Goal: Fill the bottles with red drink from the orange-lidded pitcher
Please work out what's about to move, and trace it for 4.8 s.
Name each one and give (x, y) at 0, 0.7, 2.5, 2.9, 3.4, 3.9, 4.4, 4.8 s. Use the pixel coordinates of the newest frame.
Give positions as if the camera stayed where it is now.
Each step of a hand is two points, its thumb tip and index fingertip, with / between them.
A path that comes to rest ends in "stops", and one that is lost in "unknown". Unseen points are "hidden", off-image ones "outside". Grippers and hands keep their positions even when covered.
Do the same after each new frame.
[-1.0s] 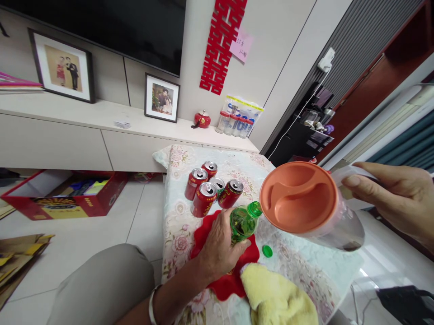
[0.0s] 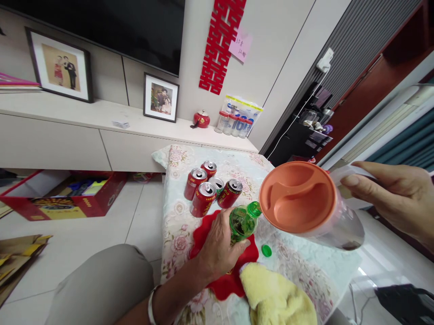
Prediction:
clear pitcher with orange lid: (312, 208) (312, 208) (305, 200) (289, 189) (277, 194) (283, 198) stops
left hand: (244, 240)/(237, 211) (243, 240)/(237, 212) (242, 238)/(235, 210) (241, 239)/(236, 213) (241, 241)/(237, 217) (249, 241)/(241, 220) (249, 241)/(239, 217) (251, 240)/(239, 217)
right hand: (341, 182)/(330, 184) (343, 180)/(331, 185) (340, 175)/(349, 199) (324, 180)/(320, 198) (303, 191)/(298, 205) (310, 207)/(301, 205) (274, 252)/(268, 241) (269, 251)/(267, 245)

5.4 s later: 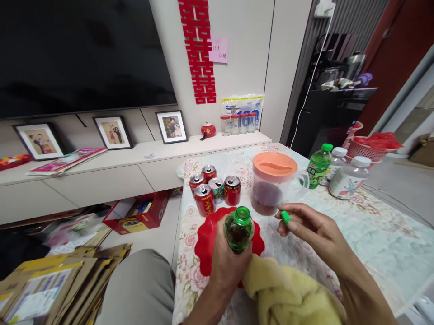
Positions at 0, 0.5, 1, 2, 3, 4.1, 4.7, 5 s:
green plastic tea bottle: (238, 233) (247, 241) (251, 244) stops
green bottle cap: (285, 218) (281, 223) (278, 236) (273, 244) (271, 242) (275, 244) (273, 241) (273, 240)
left hand: (247, 236)/(234, 216) (248, 245)/(243, 222) (251, 249)/(246, 225) stops
right hand: (288, 222)/(279, 209) (280, 232)/(276, 217) (279, 245)/(275, 228) (280, 254)/(264, 234) (281, 257)/(266, 233) (277, 256)/(270, 225) (276, 263)/(276, 217) (275, 254)/(277, 210)

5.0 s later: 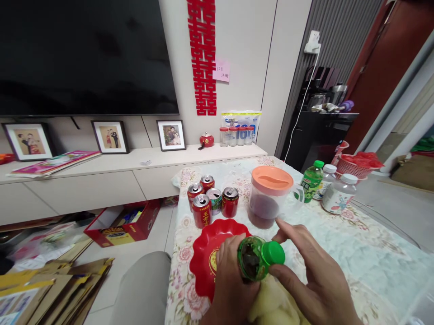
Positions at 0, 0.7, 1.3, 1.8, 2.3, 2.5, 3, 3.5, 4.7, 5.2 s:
green plastic tea bottle: (253, 259) (253, 259) (254, 252) (259, 249) (261, 248) (262, 253) (260, 250) stops
green bottle cap: (274, 253) (273, 252) (271, 238) (278, 225) (280, 225) (283, 233) (279, 228) stops
left hand: (250, 263)/(245, 239) (251, 263)/(246, 239) (250, 262)/(250, 236) (259, 264)/(257, 234) (260, 261)/(259, 241) (258, 270)/(259, 241) (258, 265)/(259, 240) stops
right hand: (276, 266)/(278, 222) (278, 267)/(277, 225) (275, 243)/(265, 221) (285, 229)/(272, 212) (281, 227)/(276, 215) (289, 237)/(272, 220) (283, 232)/(270, 217) (278, 230)/(272, 218) (278, 227)/(274, 216) (281, 229)/(271, 217)

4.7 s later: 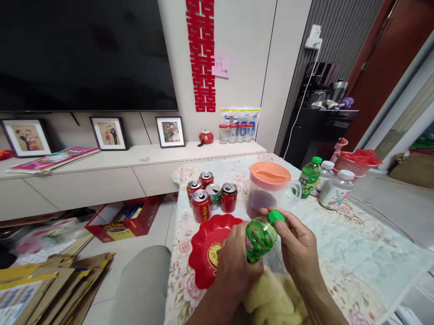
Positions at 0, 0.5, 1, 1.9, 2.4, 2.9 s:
green plastic tea bottle: (259, 240) (256, 242) (254, 242) (230, 233) (242, 259) (262, 265)
green bottle cap: (276, 218) (274, 218) (273, 219) (231, 191) (242, 197) (262, 219)
yellow towel: (275, 300) (275, 300) (275, 300) (280, 276) (283, 263) (287, 279)
left hand: (255, 252)/(256, 234) (255, 254)/(255, 233) (255, 259)/(254, 233) (242, 233)/(230, 215) (246, 241)/(242, 219) (279, 286)/(261, 236)

